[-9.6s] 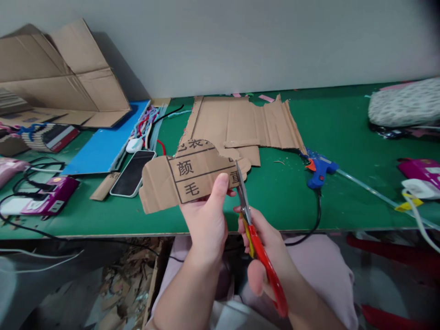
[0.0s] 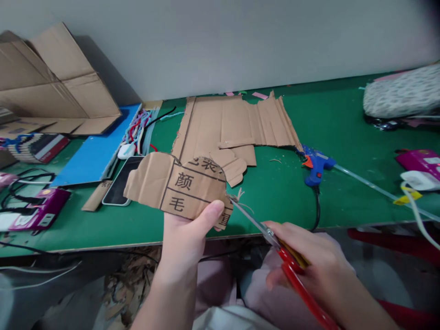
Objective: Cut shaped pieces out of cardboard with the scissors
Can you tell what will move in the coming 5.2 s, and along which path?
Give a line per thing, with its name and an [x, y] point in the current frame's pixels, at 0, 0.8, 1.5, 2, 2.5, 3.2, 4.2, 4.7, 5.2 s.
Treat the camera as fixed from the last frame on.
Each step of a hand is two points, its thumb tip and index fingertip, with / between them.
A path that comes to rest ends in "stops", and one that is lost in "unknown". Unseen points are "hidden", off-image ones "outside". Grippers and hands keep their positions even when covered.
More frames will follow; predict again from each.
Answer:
red and yellow handled scissors: [282, 252] [282, 252] [283, 255] [290, 253] [290, 202] [292, 219] [282, 205] [306, 201] [324, 194]
car-shaped cardboard cutout with Chinese characters: [179, 188] [180, 187] [183, 190] [180, 189] [218, 197] [202, 191] [216, 193] [252, 188] [280, 173]
left hand: [222, 197]/[214, 198] [224, 197]/[207, 173] [221, 202]/[205, 175] [216, 193]/[200, 174] [252, 216]/[248, 198] [229, 194]/[223, 185] [244, 199]/[241, 202] [275, 206]/[276, 197] [232, 173]/[223, 143]
right hand: [267, 260]/[260, 231] [272, 259]/[256, 225] [268, 255]/[267, 236] [278, 264]/[269, 244] [261, 212]/[268, 194] [268, 226]/[269, 210] [253, 214]/[264, 200] [273, 206]/[285, 194] [293, 190]/[306, 185]

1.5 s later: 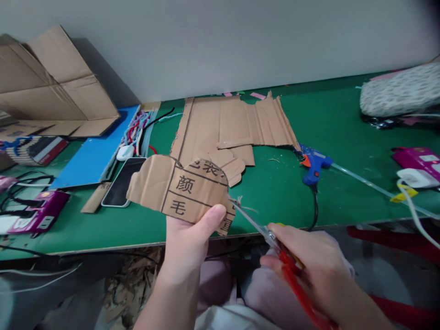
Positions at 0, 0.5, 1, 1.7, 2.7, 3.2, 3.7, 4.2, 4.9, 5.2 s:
red and yellow handled scissors: [280, 254] [288, 251] [287, 201] [290, 217] [280, 204] [304, 200] [322, 192] [304, 195] stops
car-shaped cardboard cutout with Chinese characters: [181, 191] [178, 189] [216, 196] [200, 191] [215, 193] [250, 187] [278, 172] [250, 184] [245, 189] [244, 192]
left hand: [219, 201]/[203, 175] [213, 193]/[198, 175] [250, 216]/[246, 197] [227, 193]/[222, 185] [242, 199]/[240, 201] [273, 206]/[274, 197] [230, 173]/[221, 143] [220, 173]/[216, 168] [231, 197]/[219, 177] [226, 197]/[217, 179]
right hand: [266, 254]/[265, 235] [277, 263]/[268, 243] [259, 211]/[265, 193] [267, 225]/[267, 209] [251, 213]/[262, 199] [271, 205]/[283, 193] [291, 189]/[304, 184] [276, 197]/[289, 187] [274, 197]/[290, 186] [272, 202]/[288, 188]

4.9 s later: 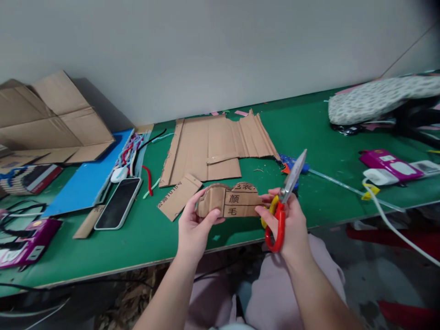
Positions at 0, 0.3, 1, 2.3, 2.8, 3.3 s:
red and yellow handled scissors: [283, 202] [282, 203] [283, 204] [287, 212] [279, 216] [277, 213]
car-shaped cardboard cutout with Chinese characters: [230, 201] [229, 203] [229, 206] [224, 213] [216, 223] [210, 213]
left hand: [218, 209]/[207, 191] [213, 210]/[205, 194] [215, 214]/[204, 196] [208, 216]/[201, 211] [224, 230]/[211, 204] [224, 211]/[211, 197]
right hand: [255, 205]/[270, 194] [255, 210]/[268, 196] [256, 211]/[268, 197] [255, 222]/[269, 205] [248, 226]/[263, 208] [251, 221]/[261, 207]

